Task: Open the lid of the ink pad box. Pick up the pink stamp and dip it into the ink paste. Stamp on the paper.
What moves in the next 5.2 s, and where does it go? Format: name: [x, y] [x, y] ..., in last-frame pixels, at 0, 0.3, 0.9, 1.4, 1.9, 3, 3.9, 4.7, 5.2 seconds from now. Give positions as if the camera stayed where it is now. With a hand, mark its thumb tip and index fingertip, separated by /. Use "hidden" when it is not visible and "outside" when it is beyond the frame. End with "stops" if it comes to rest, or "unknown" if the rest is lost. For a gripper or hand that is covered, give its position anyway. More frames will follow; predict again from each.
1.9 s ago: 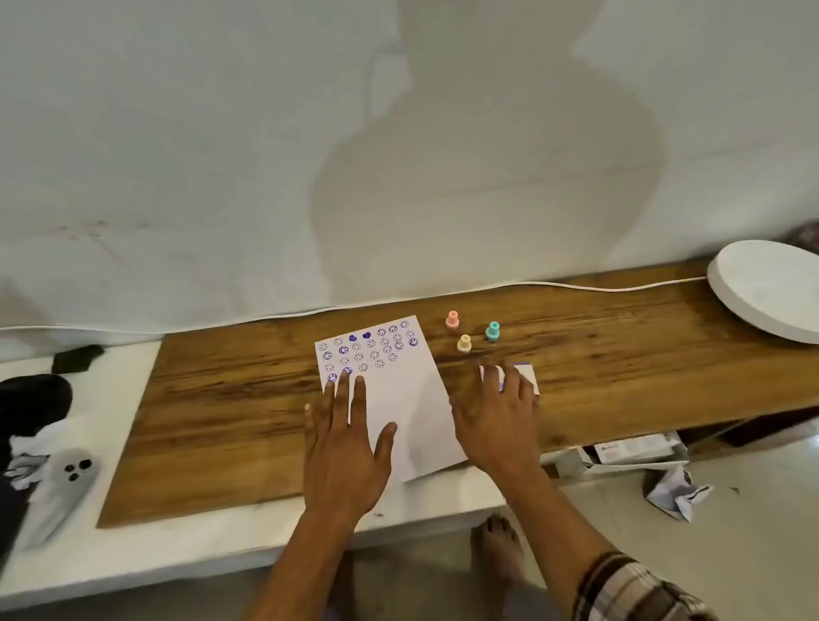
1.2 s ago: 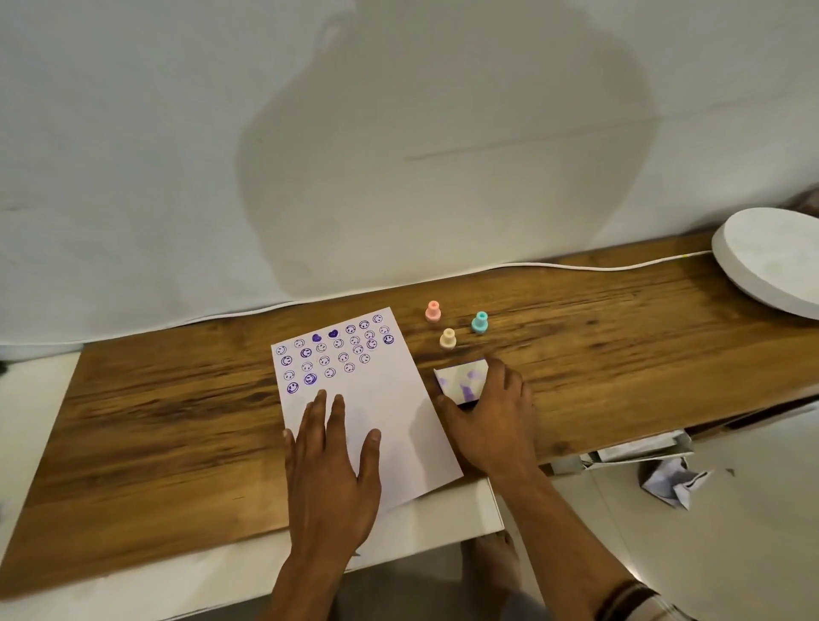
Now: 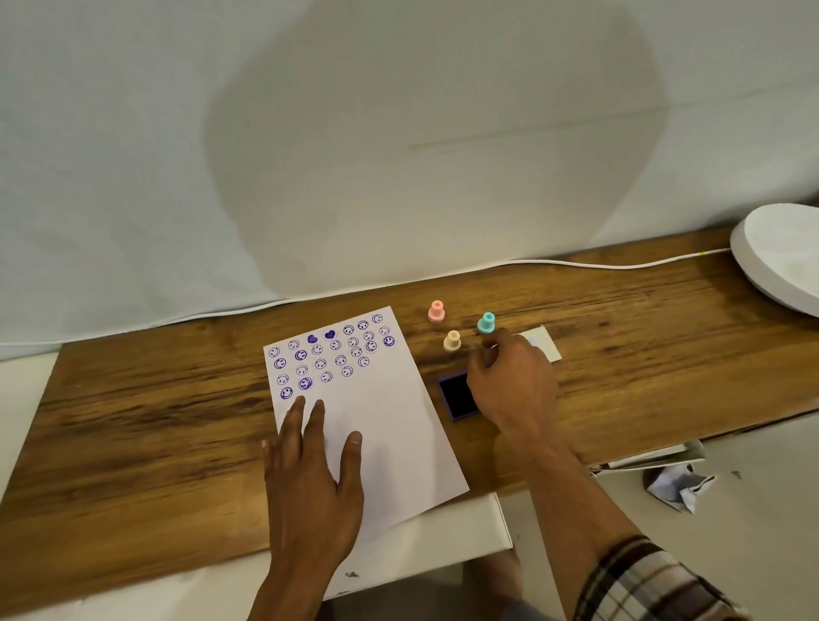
pink stamp: [436, 311] [436, 311] [411, 401] [386, 409] [385, 406] [455, 387] stops
small pink stamp cap with smiley: hidden hidden [399, 405] [373, 413] [371, 412] [348, 412] [344, 411] [338, 414] [342, 423]
left hand: [358, 436]/[319, 402] [357, 435]/[321, 402] [382, 428]/[373, 394] [376, 428]/[369, 402] [378, 419]/[375, 406] [351, 422]/[345, 409] [347, 422]/[341, 407] [343, 425]/[337, 411] [346, 435]/[339, 420]
right hand: [473, 345]/[486, 342] [445, 309]/[453, 292] [413, 399]/[418, 382] [391, 417]/[388, 391] [395, 417]/[388, 388] [455, 393]/[460, 374] [449, 390]/[458, 380] stops

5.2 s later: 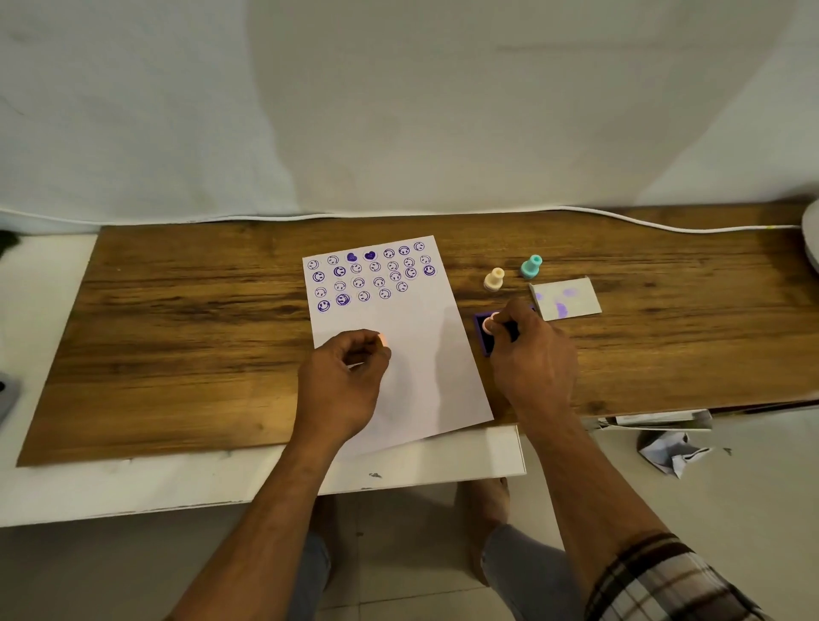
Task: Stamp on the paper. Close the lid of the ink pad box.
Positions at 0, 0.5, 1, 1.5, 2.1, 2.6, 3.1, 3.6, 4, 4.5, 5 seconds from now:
white paper sheet with purple stamp marks: [394, 342] [394, 350] [396, 365] stops
pink stamp: [491, 324] [446, 299] [424, 308] [427, 311] [427, 312] [445, 289] [465, 336] [426, 338] [425, 341] [425, 344] [476, 289]
small pink stamp cap with smiley: [381, 339] [388, 387] [383, 397] [383, 396] [383, 396] [382, 402] [408, 353] [405, 340] [409, 343] [411, 346] hidden
left hand: [386, 350]/[378, 336] [396, 394]/[386, 376] [394, 402]/[381, 387] [394, 403]/[381, 386] [392, 402]/[378, 382] [395, 406]/[381, 388] [407, 366]/[404, 345] [404, 354]/[398, 326] [407, 357]/[404, 331] [409, 358]/[405, 334] [392, 356]/[388, 330]
right hand: [490, 323]/[501, 318] [448, 305]/[456, 298] [429, 309]/[433, 300] [432, 314]/[437, 304] [436, 314]/[436, 299] [461, 279]/[469, 274] [470, 337]/[473, 325] [430, 340]/[438, 318] [431, 344]/[436, 319] [431, 348]/[437, 324] [482, 286]/[486, 275]

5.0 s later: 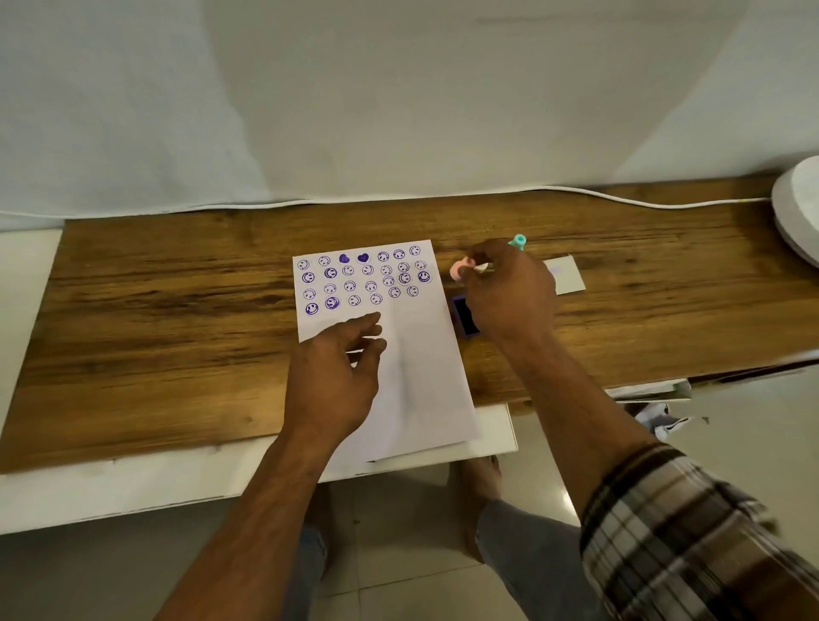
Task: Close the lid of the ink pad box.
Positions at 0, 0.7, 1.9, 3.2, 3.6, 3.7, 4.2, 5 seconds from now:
white ink-stained ink pad lid: [559, 275] [551, 267] [489, 302] [419, 334] [418, 332] [421, 331] [411, 333] [508, 308]
purple ink pad base: [471, 314] [471, 314] hidden [402, 321] [410, 323] [414, 320] [408, 317] [509, 311]
left hand: [380, 340]/[375, 315] [386, 337]/[381, 314] [402, 328]/[388, 293] [378, 315]/[394, 301] [391, 315]/[401, 300] [406, 315]/[413, 301] [407, 345]/[395, 322] [373, 321]/[362, 307]
right hand: [468, 267]/[472, 256] [522, 265]/[571, 248] [457, 301]/[528, 274] [389, 380]/[428, 304] [392, 373]/[432, 294] [391, 372]/[432, 294] [445, 317]/[448, 300] [534, 302]/[536, 315]

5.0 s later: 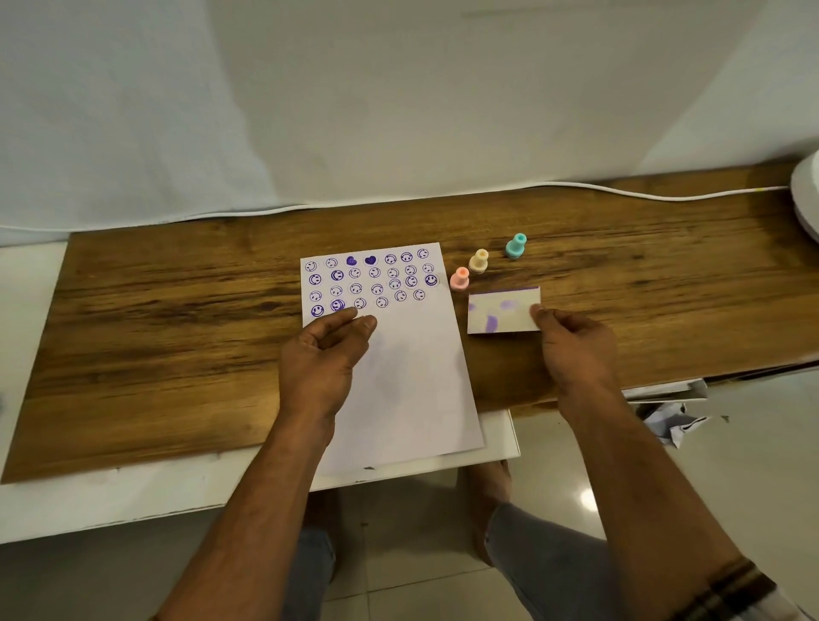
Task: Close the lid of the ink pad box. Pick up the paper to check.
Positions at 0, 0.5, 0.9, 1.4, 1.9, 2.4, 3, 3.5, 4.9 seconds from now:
white paper sheet with purple stamp marks: [388, 351] [388, 351] [388, 351] [388, 351] [374, 349] [359, 307] [364, 302] [364, 300] [368, 332]
left hand: [368, 327]/[357, 312] [362, 326]/[356, 313] [353, 327]/[347, 313] [369, 347]/[320, 318] [326, 346]/[325, 334] [307, 332]/[309, 315] [307, 324]/[299, 320] [308, 322]/[299, 320] [329, 365]/[303, 328]
right hand: [535, 304]/[536, 316] [543, 312]/[552, 318] [500, 300]/[522, 287] [409, 357]/[425, 324] [411, 354]/[423, 325] [435, 313]/[439, 309] [441, 307]/[448, 307] [444, 306]/[450, 302] [431, 341]/[438, 319]

